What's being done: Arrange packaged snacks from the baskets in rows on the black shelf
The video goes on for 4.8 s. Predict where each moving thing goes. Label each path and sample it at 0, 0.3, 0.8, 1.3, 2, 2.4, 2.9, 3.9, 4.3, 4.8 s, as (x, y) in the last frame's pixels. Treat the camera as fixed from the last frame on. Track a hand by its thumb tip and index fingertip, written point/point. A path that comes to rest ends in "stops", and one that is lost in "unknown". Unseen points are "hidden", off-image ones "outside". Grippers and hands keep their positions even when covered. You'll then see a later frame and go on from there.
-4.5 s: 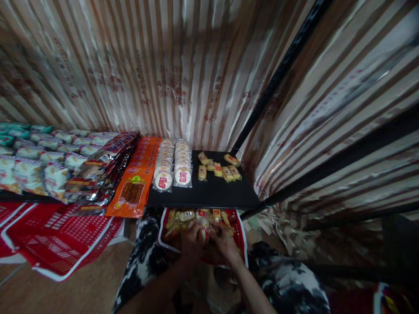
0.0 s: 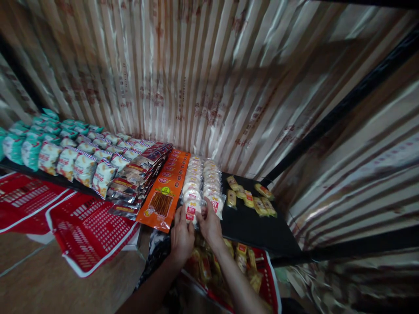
white round rice cracker packet: (191, 210) (190, 208) (190, 204) (190, 201) stops
left hand: (189, 221)/(186, 206) (190, 219)/(189, 207) (189, 213)/(189, 203) (196, 232)/(202, 225) (212, 263)/(217, 263) (205, 243)/(204, 233) unknown
right hand: (199, 213)/(203, 198) (198, 209)/(202, 194) (197, 211)/(194, 202) (212, 243)/(206, 237) (244, 268)/(237, 262) (253, 265)/(254, 261) (242, 259)/(246, 255) (234, 260)/(232, 253) (236, 258)/(234, 255) (212, 270)/(215, 248)

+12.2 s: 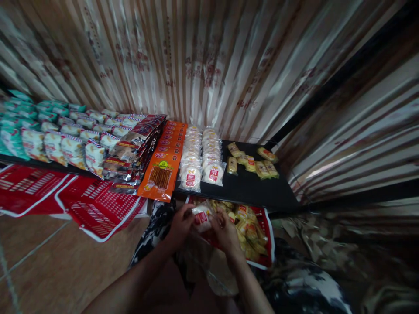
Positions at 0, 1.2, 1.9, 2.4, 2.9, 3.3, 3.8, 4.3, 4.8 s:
white round rice cracker packet: (202, 216) (214, 179) (215, 177) (215, 177) (215, 177) (215, 177) (215, 177) (215, 177) hidden
white round rice cracker packet: hidden hidden hidden hidden hidden (216, 213) (217, 202) (213, 188) (214, 181)
left hand: (195, 215)/(196, 210) (209, 201)/(215, 188) (212, 219)/(215, 216) (209, 214)/(210, 209) (206, 213)/(201, 205) (204, 213)/(209, 211) (205, 207)/(207, 201) (204, 201)/(207, 187) (203, 191)/(207, 180)
right hand: (211, 216)/(214, 208) (219, 182)/(222, 177) (221, 207)/(217, 203) (212, 221)/(207, 212) unknown

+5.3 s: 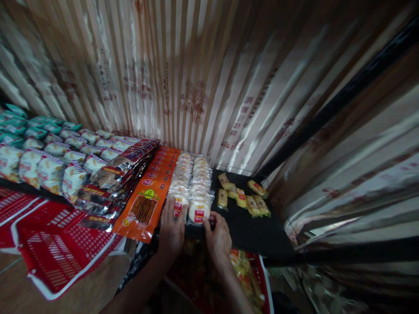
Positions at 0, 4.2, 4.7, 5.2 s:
left hand: (181, 219)/(186, 205) (198, 259)/(185, 246) (216, 260)/(204, 243) (219, 280)/(219, 258)
right hand: (206, 217)/(208, 215) (220, 255)/(220, 248) (222, 279)/(218, 264) (231, 261)/(229, 254)

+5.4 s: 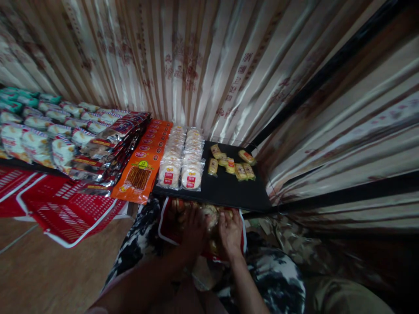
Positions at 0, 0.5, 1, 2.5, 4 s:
white round rice cracker packet: (210, 216) (201, 220) (186, 213) (166, 180) (168, 175)
left hand: (207, 231)/(210, 218) (192, 210)/(198, 212) (181, 214)/(181, 211) (168, 187)/(166, 178) (173, 183)/(171, 171)
right hand: (222, 214)/(221, 212) (206, 224)/(204, 215) (199, 214)/(201, 204) (186, 186)/(187, 173) (195, 180)/(206, 170)

